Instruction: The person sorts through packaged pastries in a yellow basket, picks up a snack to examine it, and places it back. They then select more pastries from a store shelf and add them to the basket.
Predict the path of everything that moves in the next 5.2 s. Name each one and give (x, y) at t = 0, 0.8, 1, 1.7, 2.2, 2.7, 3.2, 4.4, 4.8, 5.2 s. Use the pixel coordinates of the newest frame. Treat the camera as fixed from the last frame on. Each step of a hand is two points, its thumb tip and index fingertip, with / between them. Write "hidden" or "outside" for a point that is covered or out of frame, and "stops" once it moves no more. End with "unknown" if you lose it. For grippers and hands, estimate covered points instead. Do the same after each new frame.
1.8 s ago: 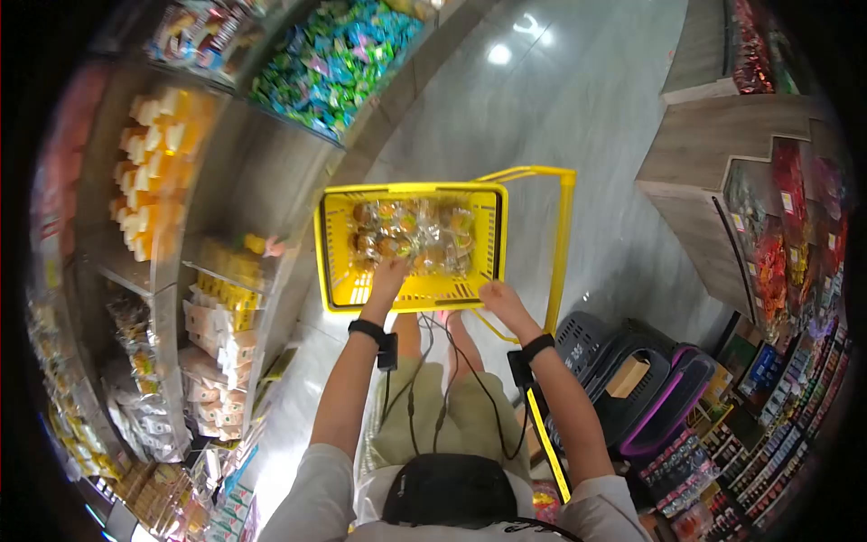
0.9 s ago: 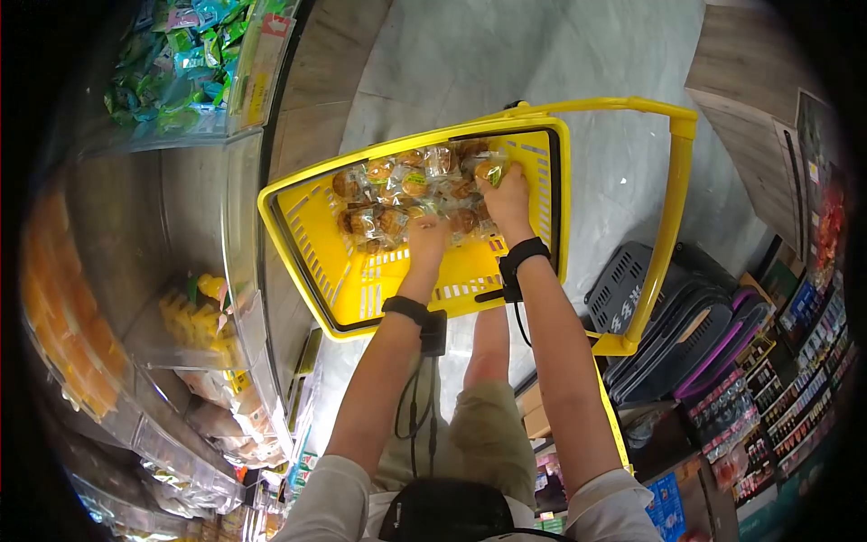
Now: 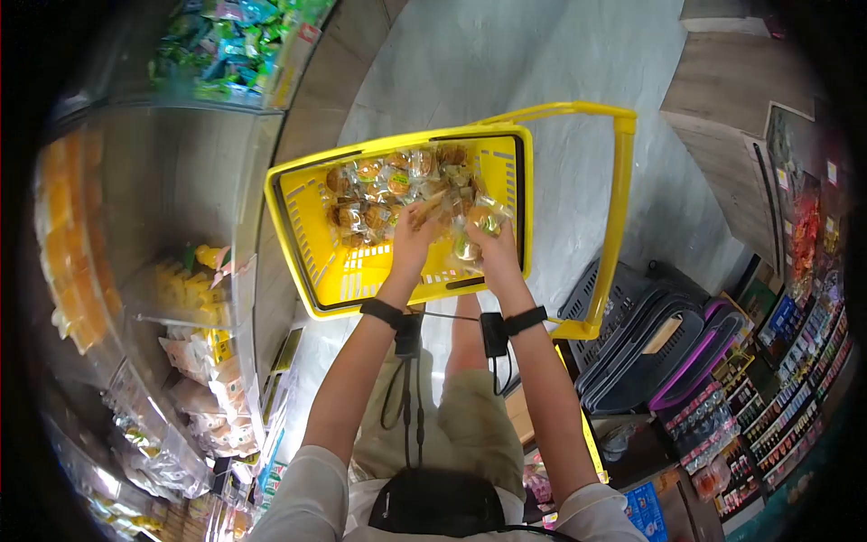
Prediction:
clear-wrapped round pastry: (428, 210) hidden hidden outside outside outside hidden outside outside outside
clear-wrapped round pastries: (484, 225) outside hidden outside outside outside outside outside outside outside

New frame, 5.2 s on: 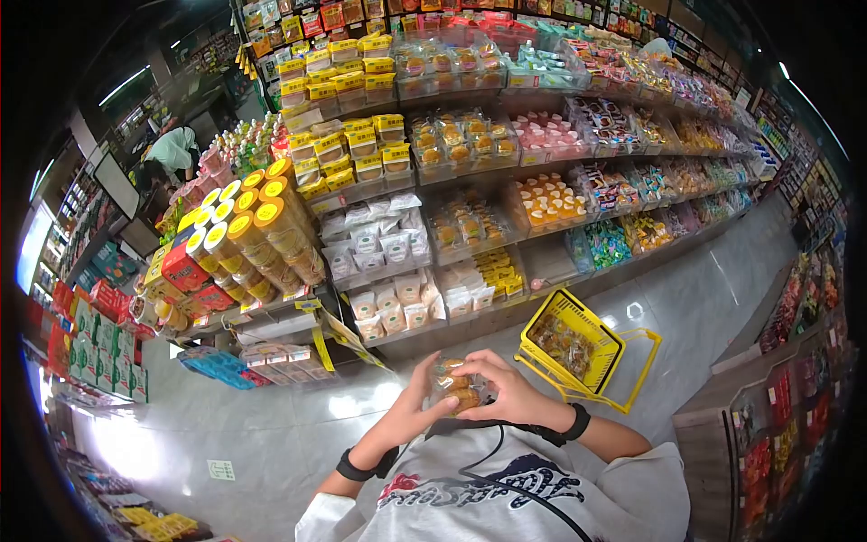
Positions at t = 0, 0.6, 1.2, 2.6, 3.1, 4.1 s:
clear-wrapped round pastry: (454, 381) (444, 378) (451, 365) (507, 205) (490, 193) hidden
clear-wrapped round pastries: (463, 394) (453, 393) (458, 378) (512, 213) (494, 198) hidden
left hand: (452, 402)/(437, 354) (440, 399)/(431, 359) (447, 385)/(436, 349) (513, 219)/(494, 207) (477, 222)/(464, 222) (456, 256)/(447, 259)
right hand: (464, 418)/(457, 373) (454, 415)/(449, 373) (457, 398)/(446, 340) (516, 223)/(507, 194) (494, 204)/(498, 184) (478, 211)/(471, 192)

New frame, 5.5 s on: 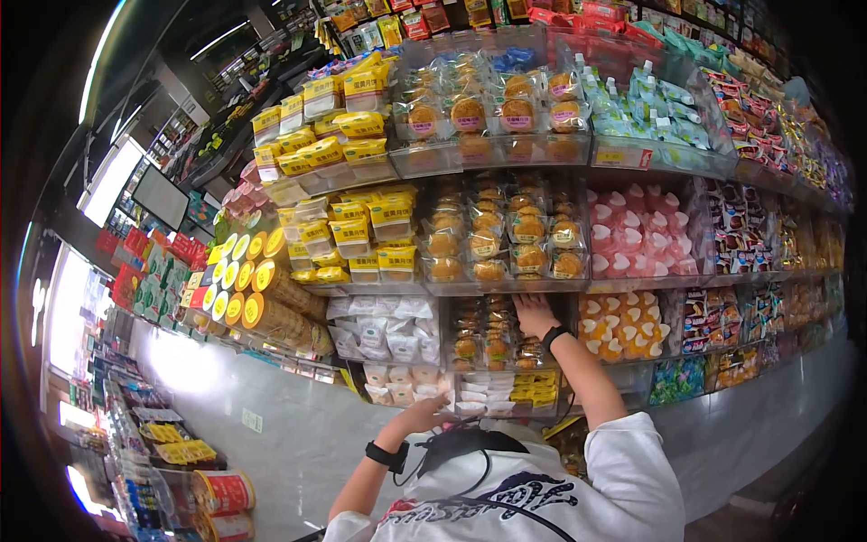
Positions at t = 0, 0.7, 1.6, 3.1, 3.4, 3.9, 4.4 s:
left hand: (452, 416)/(447, 403) (449, 419)/(446, 405) (449, 421)/(444, 408) (439, 426)/(431, 411) (434, 423)/(427, 407) (396, 435)/(394, 417) outside
right hand: (523, 317)/(516, 292) (524, 305)/(529, 298) (528, 296)/(539, 281) (528, 309)/(539, 295) (529, 324)/(516, 299) (531, 333)/(532, 305) (587, 472)/(605, 459)

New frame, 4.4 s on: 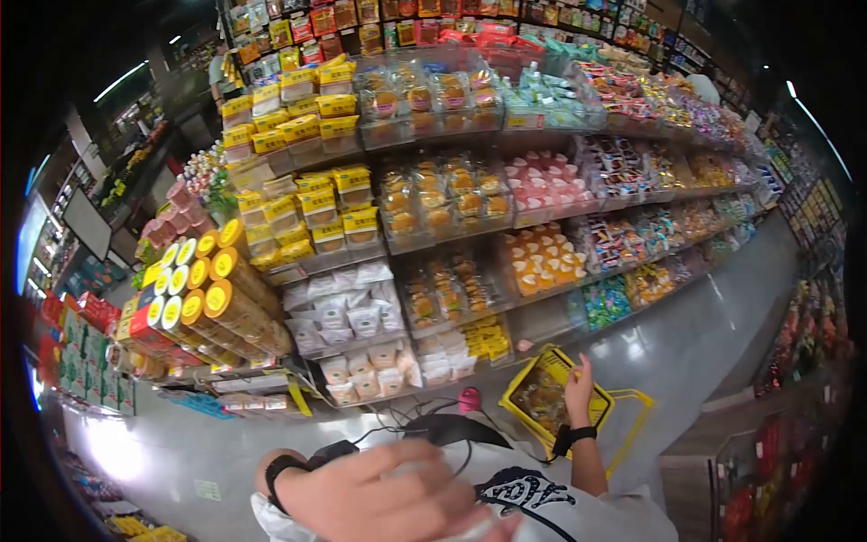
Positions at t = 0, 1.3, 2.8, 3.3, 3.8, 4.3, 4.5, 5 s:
clear-wrapped pastry with green label: hidden hidden hidden (528, 391) (536, 394) (542, 388) (549, 381) (570, 370)
clear-wrapped golden pastries: hidden hidden hidden hidden (544, 423) (564, 403) (581, 379) (643, 363)
left hand: (478, 503)/(512, 516) (533, 399)/(524, 385) (531, 394)/(525, 376) (526, 401)/(530, 393) (536, 400)/(539, 391) (541, 395)/(546, 381) (549, 389)/(553, 373) (576, 383)/(570, 362)
right hand: (573, 373)/(582, 354) (620, 434)/(621, 427) (552, 424)/(554, 415) (537, 418)/(547, 415) (538, 419)/(540, 424) (564, 406)/(567, 407) (580, 392)/(582, 388) (635, 379)/(657, 351)

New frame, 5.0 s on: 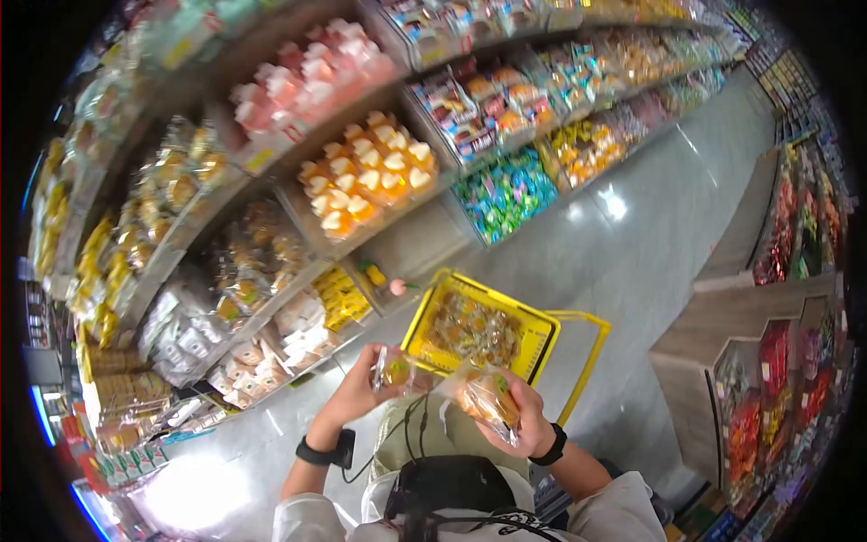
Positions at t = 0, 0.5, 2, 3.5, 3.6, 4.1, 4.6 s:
clear-wrapped pastry with green label: (393, 370) (316, 509) outside outside outside outside outside
clear-wrapped golden pastries: (486, 397) (331, 515) outside outside outside outside outside
left hand: (407, 390)/(395, 355) (340, 528)/(300, 488) outside/(222, 536) (223, 524)/(244, 517) (226, 522)/(249, 517) (219, 536)/(237, 529) outside/(245, 515)
right hand: (482, 415)/(508, 383) (350, 521)/(329, 524) outside/(191, 541) outside outside outside outside/(237, 536)

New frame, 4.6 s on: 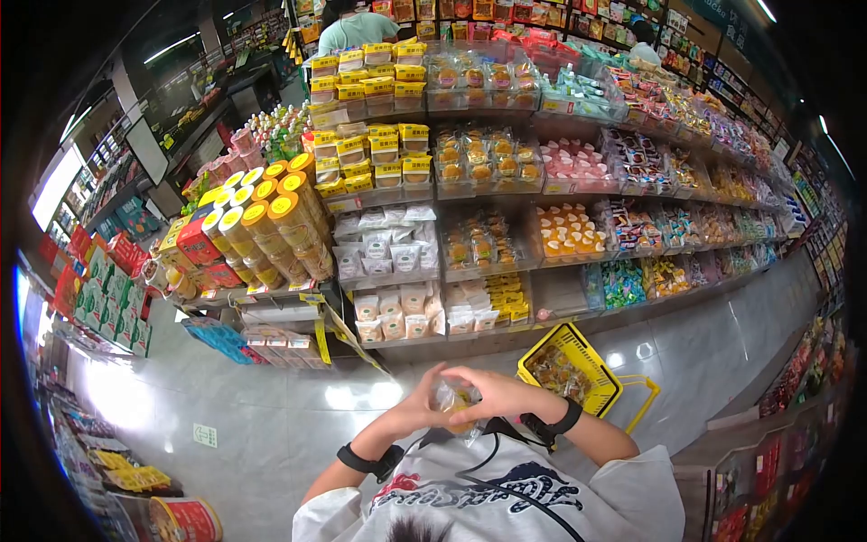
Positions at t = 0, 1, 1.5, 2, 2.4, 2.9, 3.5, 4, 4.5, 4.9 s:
clear-wrapped pastry with green label: (454, 402) (449, 419) (454, 391) (441, 387) (429, 379) (428, 389) (470, 342) (511, 251) (525, 234) (525, 232)
clear-wrapped golden pastries: (458, 400) (453, 415) (455, 382) (442, 377) (430, 370) (431, 379) (473, 331) (510, 241) (523, 227) (524, 225)
left hand: (458, 421)/(446, 368) (455, 418)/(441, 367) (449, 413)/(436, 365) (450, 400)/(425, 355) (446, 394)/(430, 355) (442, 406)/(423, 370) (469, 364)/(459, 316) (516, 265)/(501, 232) (525, 240)/(523, 217) (523, 235)/(522, 217)
right hand: (456, 424)/(444, 373) (455, 443)/(436, 394) (456, 414)/(449, 365) (441, 412)/(442, 358) (434, 407)/(431, 351) (432, 415)/(428, 354) (481, 352)/(471, 306) (520, 263)/(508, 228) (528, 245)/(523, 214) (524, 242)/(527, 216)

